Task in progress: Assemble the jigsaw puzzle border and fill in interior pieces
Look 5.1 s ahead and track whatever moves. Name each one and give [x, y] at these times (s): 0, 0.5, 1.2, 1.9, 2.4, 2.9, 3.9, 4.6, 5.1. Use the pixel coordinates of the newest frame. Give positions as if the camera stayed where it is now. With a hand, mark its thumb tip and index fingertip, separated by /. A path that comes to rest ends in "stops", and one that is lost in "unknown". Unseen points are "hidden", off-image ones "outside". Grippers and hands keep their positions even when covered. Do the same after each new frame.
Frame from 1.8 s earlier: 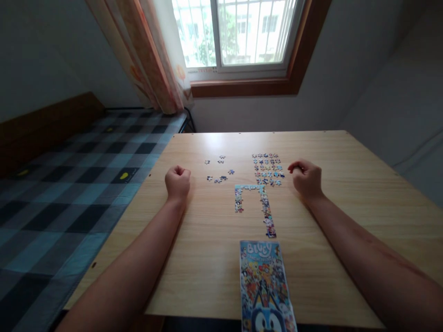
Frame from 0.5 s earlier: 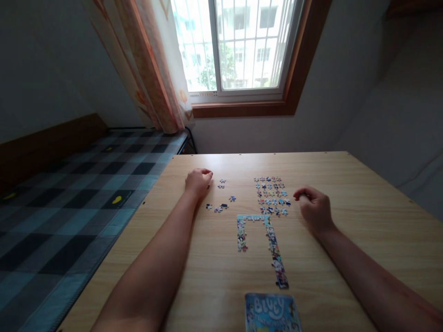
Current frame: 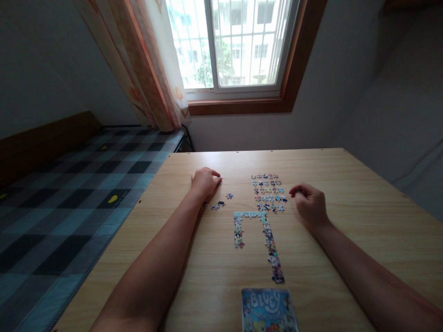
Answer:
light multicolored jigsaw edge piece: [221, 179] [216, 176] [229, 226] [230, 232] [232, 232] [234, 233] [245, 238] [247, 252] [242, 252]
left hand: [221, 179]/[220, 178] [216, 174]/[215, 175] [227, 225]/[227, 223] [229, 233]/[229, 230] [229, 233]/[230, 232] [232, 235]/[232, 231] [235, 238]/[235, 236] [229, 236]/[235, 239] [231, 241]/[240, 246]
right hand: [297, 195]/[289, 196] [297, 194]/[289, 194] [301, 193]/[293, 191] [300, 194]/[292, 193] [284, 204]/[275, 207] [244, 240]/[241, 240] [250, 244]/[246, 246] [252, 255]/[250, 257] [246, 256]/[244, 258]

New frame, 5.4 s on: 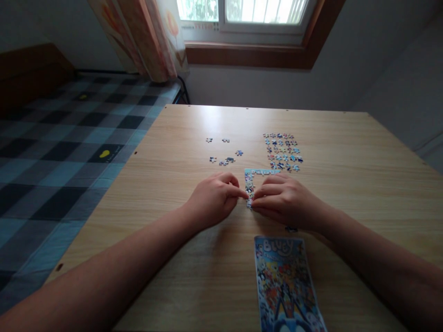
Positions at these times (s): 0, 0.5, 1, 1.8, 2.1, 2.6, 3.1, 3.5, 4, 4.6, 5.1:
left hand: [239, 195]/[248, 200] [238, 194]/[249, 198] [234, 195]/[244, 204] [230, 191]/[241, 201] [219, 187]/[228, 195] [218, 186]/[224, 194] [231, 195]/[245, 205] [235, 196]/[247, 205] [228, 192]/[239, 203] [176, 148]/[184, 145] [192, 149]/[191, 142]
right hand: [255, 207]/[252, 210] [262, 196]/[257, 198] [294, 156]/[289, 157] [297, 151]/[293, 155] [296, 153]/[292, 155] [291, 155]/[287, 159] [290, 156]/[286, 159] [291, 155]/[287, 159] [291, 154]/[289, 158] [298, 149]/[293, 152] [299, 146]/[293, 150]

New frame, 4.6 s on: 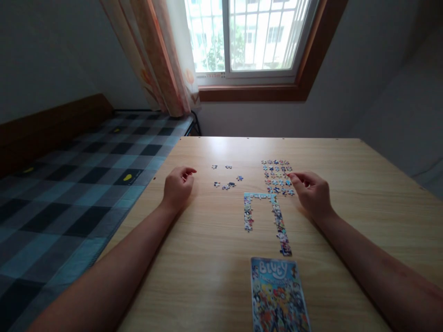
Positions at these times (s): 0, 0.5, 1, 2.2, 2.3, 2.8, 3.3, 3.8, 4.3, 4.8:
purple patterned jigsaw edge piece: [226, 188] [226, 188] [226, 188] [226, 188] [225, 187] [225, 191] [245, 216] [255, 223] [251, 223] [250, 229]
left hand: [189, 175]/[195, 172] [202, 174]/[201, 168] [208, 154]/[208, 155] [220, 188]/[223, 187] [220, 188]/[222, 187] [219, 194]/[221, 193] [240, 221]/[239, 218] [255, 228]/[249, 222] [253, 228]/[249, 222] [240, 216]/[244, 219]
right hand: [291, 176]/[288, 178] [291, 173]/[288, 176] [292, 172]/[288, 175] [292, 173]/[289, 175] [292, 173]/[288, 175] [294, 172]/[289, 175] [290, 177]/[285, 180] [267, 217]/[260, 219] [257, 222]/[256, 226] [257, 228]/[257, 234]

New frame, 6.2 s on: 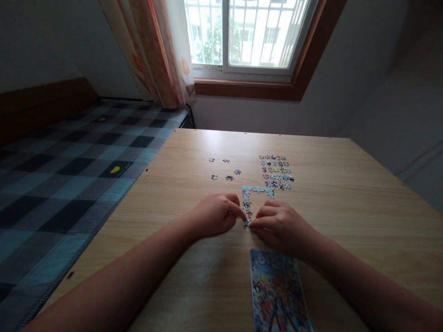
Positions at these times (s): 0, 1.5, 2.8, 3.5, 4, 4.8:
blue jigsaw edge piece: [237, 172] [237, 172] [237, 172] [237, 172] [237, 172] [256, 170]
left hand: [232, 216]/[248, 222] [208, 176]/[213, 170] [214, 178]/[220, 176] [202, 146]/[206, 144] [232, 170]/[233, 167] [255, 174]/[252, 173]
right hand: [253, 227]/[251, 233] [303, 176]/[298, 173] [289, 180]/[285, 179] [289, 179]/[284, 179] [290, 178]/[285, 178] [292, 177]/[284, 177]

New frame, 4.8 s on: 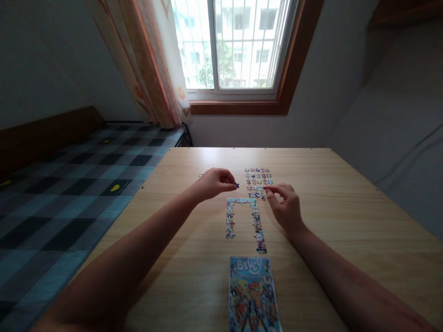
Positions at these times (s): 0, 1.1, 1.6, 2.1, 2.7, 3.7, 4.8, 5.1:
blue jigsaw edge piece: [237, 185] [231, 231] [231, 236] [230, 244] stops
left hand: [236, 188]/[234, 187] [235, 235]/[230, 231] [235, 244]/[233, 233] [219, 228]/[229, 231] [217, 233]/[232, 236] [215, 224]/[218, 228] [191, 198]/[200, 195] [187, 196]/[196, 194]
right hand: [268, 190]/[263, 190] [235, 240]/[237, 243] [235, 242]/[234, 245] [235, 246]/[234, 250] [233, 243]/[232, 248] [270, 192]/[268, 193] stops

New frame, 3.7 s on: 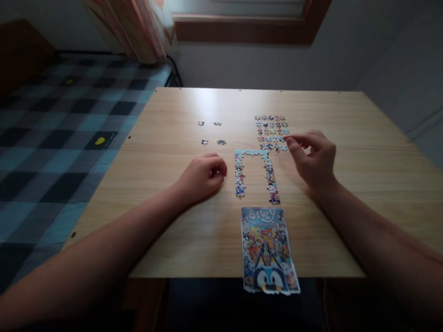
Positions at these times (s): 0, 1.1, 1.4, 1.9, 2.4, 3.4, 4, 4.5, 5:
dark multicolored jigsaw piece: [217, 124] [217, 124] [217, 124] [217, 124] [217, 124] [217, 124] [214, 124] [242, 141] [240, 176]
left hand: [218, 176]/[223, 181] [187, 148]/[199, 144] [181, 145]/[193, 143] [188, 148]/[195, 140] [189, 148]/[195, 141] [199, 131]/[199, 127] [214, 130]/[213, 128] [240, 144]/[239, 144] [240, 174]/[229, 176]
right hand: [288, 140]/[284, 142] [288, 138]/[284, 139] [287, 139]/[283, 139] [292, 136]/[289, 134] [293, 135]/[289, 135] [285, 136]/[280, 138] [284, 134]/[278, 137] [275, 149]/[269, 150] [246, 182]/[243, 174]

